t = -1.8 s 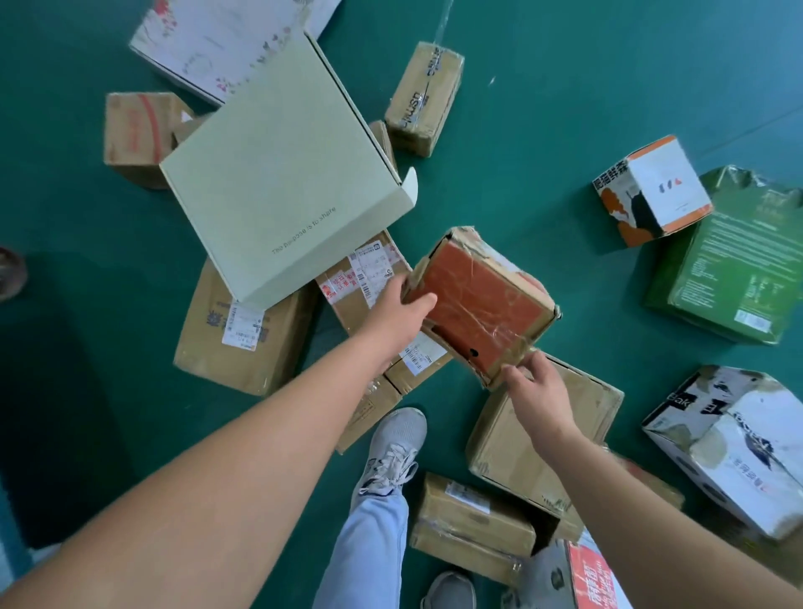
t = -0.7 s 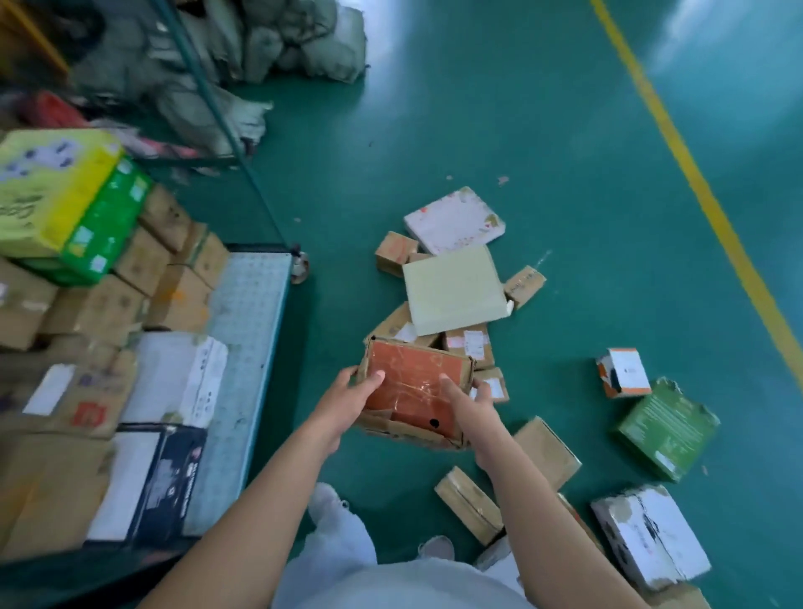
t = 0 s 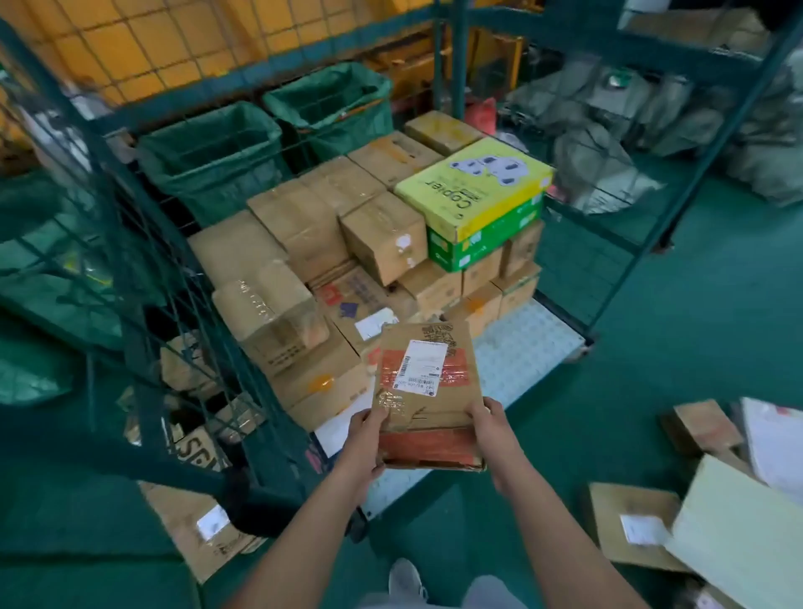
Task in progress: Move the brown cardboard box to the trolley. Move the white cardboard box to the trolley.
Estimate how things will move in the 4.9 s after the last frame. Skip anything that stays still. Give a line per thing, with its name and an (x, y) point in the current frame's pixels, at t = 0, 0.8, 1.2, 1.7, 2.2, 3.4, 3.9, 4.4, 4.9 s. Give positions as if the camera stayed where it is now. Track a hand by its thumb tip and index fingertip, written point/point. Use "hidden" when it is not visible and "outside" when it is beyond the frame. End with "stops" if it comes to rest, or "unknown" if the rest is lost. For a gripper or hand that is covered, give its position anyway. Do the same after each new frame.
brown cardboard box with red sides: (427, 392) (399, 247) (356, 228) (320, 204) (319, 220) (356, 246) hidden hidden hidden
left hand: (385, 407)/(384, 416) (365, 295)/(367, 314) (343, 280)/(349, 286) (325, 271)/(311, 267) (344, 273)/(330, 277) (546, 319)/(541, 315) (743, 531)/(733, 515) outside outside
right hand: (470, 400)/(473, 400) (422, 264)/(418, 271) (387, 252)/(385, 260) (368, 244)/(368, 235) (358, 270)/(361, 269) (582, 339)/(578, 338) outside outside outside

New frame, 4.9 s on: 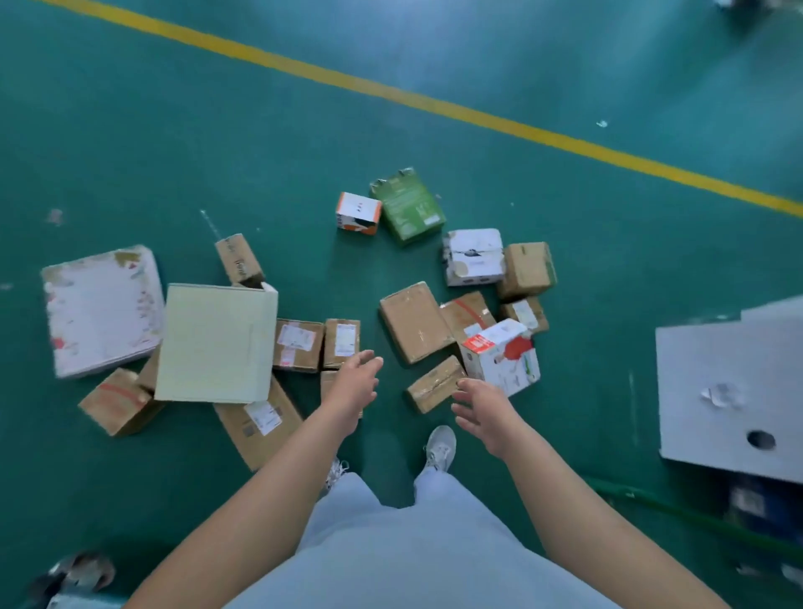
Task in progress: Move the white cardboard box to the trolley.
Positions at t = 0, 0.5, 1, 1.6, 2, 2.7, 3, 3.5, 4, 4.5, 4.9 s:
white milk carton box with red-shirted figure: (502, 358) (502, 358) (502, 358) (502, 358) (510, 356) (516, 342) (507, 317) (475, 354) outside outside outside
left hand: (377, 358)/(373, 354) (507, 335)/(494, 334) (553, 319)/(538, 319) (505, 355)/(495, 345) (492, 353)/(481, 341) (505, 312)/(480, 319) (478, 299)/(454, 310) (452, 377)/(395, 400) outside outside outside
right hand: (461, 386)/(455, 388) (580, 360)/(569, 363) (597, 353)/(585, 357) (522, 389)/(517, 392) (504, 394)/(504, 397) (547, 347)/(539, 355) (541, 316)/(540, 315) (503, 333)/(498, 306) (411, 560)/(387, 485) outside outside

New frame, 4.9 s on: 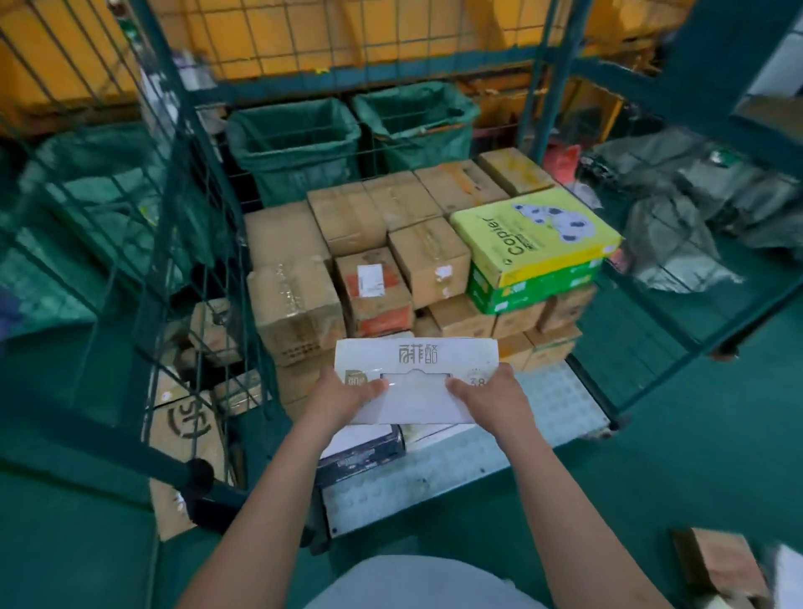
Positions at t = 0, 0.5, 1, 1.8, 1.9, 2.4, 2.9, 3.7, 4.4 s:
white milk carton box with red-shirted figure: (417, 379) (482, 318) (400, 232) (268, 151) (267, 163) (256, 140) (257, 159) (274, 168) hidden
left hand: (389, 378)/(357, 372) (430, 339)/(384, 342) (359, 270)/(318, 265) (263, 187)/(226, 193) (274, 202)/(242, 212) (262, 196)/(245, 194) (277, 225)/(255, 210) (425, 230)/(419, 232) (732, 449)/(709, 443)
right hand: (449, 377)/(491, 372) (479, 315)/(495, 311) (424, 200)/(429, 247) (316, 193)/(315, 199) (315, 205)/(312, 208) (306, 187)/(308, 180) (301, 196)/(310, 190) (456, 230)/(462, 240) outside/(788, 507)

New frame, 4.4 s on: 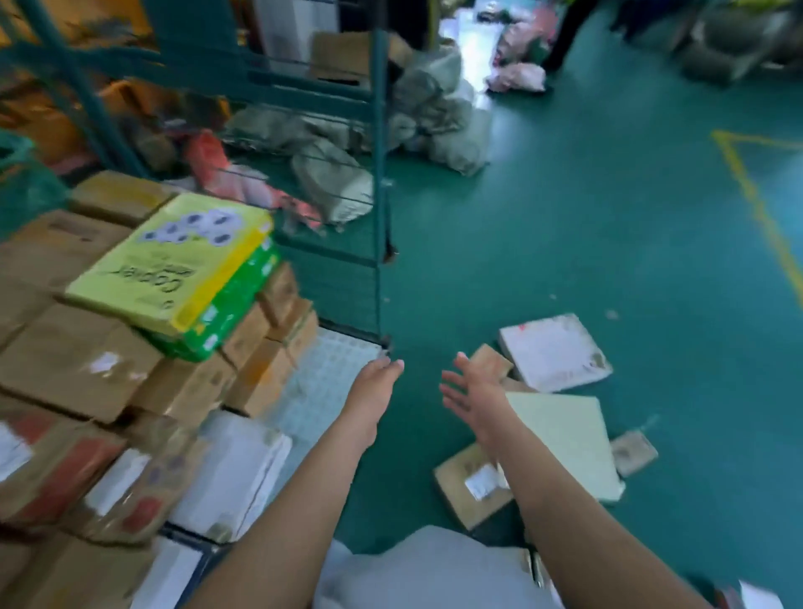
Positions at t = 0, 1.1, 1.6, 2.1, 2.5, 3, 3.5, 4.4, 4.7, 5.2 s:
flat white box with floral border: (555, 352) (555, 352) (555, 352) (555, 352) (555, 352) (557, 354) (542, 324) (528, 293) (487, 312) (346, 278)
left hand: (401, 360)/(395, 361) (575, 344)/(569, 349) (584, 332)/(581, 336) (540, 321)/(534, 324) (522, 333)/(515, 334) (521, 337)/(509, 332) (519, 305)/(509, 301) (472, 295)/(466, 303) (426, 300)/(437, 316) (277, 297)/(274, 311)
right hand: (458, 358)/(453, 366) (612, 413)/(599, 418) (605, 386)/(594, 388) (560, 356)/(554, 358) (548, 367)/(546, 372) (544, 377)/(545, 394) (552, 349)/(548, 356) (585, 321)/(587, 335) (562, 315)/(563, 326) (433, 263)/(431, 275)

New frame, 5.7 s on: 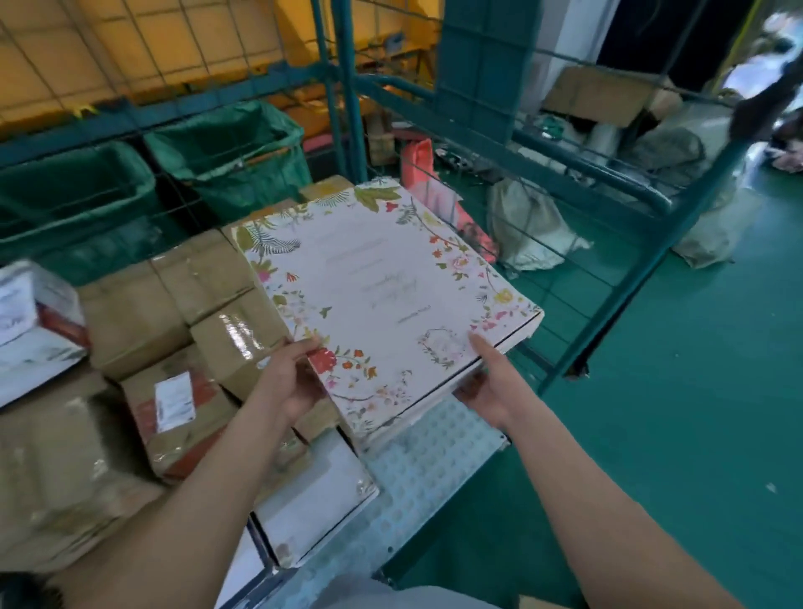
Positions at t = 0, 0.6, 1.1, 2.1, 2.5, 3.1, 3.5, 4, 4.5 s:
flat white box with floral border: (383, 301) (297, 278) (313, 229) (312, 197) (317, 204) (317, 204) hidden hidden hidden
left hand: (327, 345)/(331, 346) (241, 326)/(246, 343) (291, 275)/(300, 287) (311, 239)/(321, 251) (313, 257)/(313, 266) (243, 434)/(255, 433) outside outside outside
right hand: (463, 336)/(457, 353) (376, 287)/(381, 294) (396, 220)/(395, 233) (358, 219)/(363, 205) (347, 242)/(352, 223) (300, 400)/(293, 398) outside outside outside

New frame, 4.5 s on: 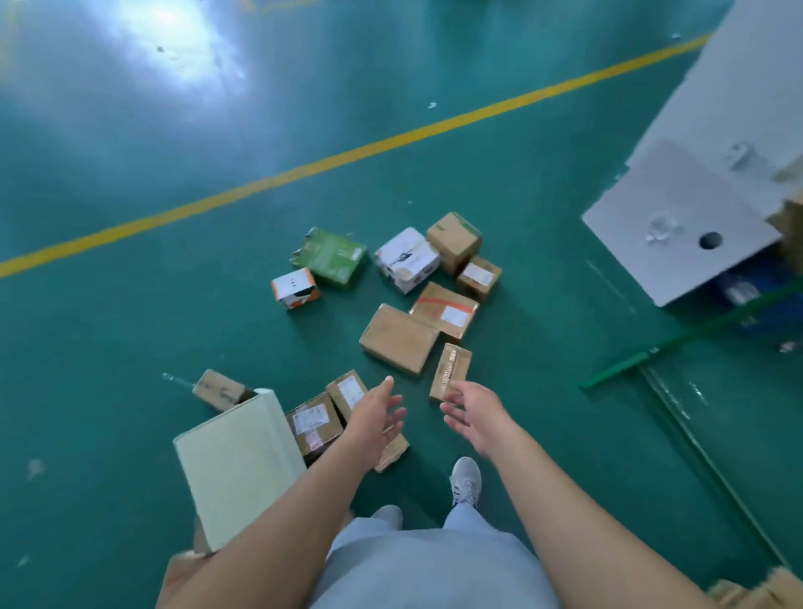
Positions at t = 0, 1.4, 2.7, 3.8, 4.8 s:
flat pale greenish-white box: (241, 467) (241, 467) (224, 473) (197, 566) outside
left hand: (394, 380)/(398, 390) (226, 458)/(237, 460) (255, 527)/(265, 536) outside unknown
right hand: (451, 385)/(446, 389) (277, 416)/(282, 421) (236, 419)/(243, 412) (173, 440)/(180, 430) outside

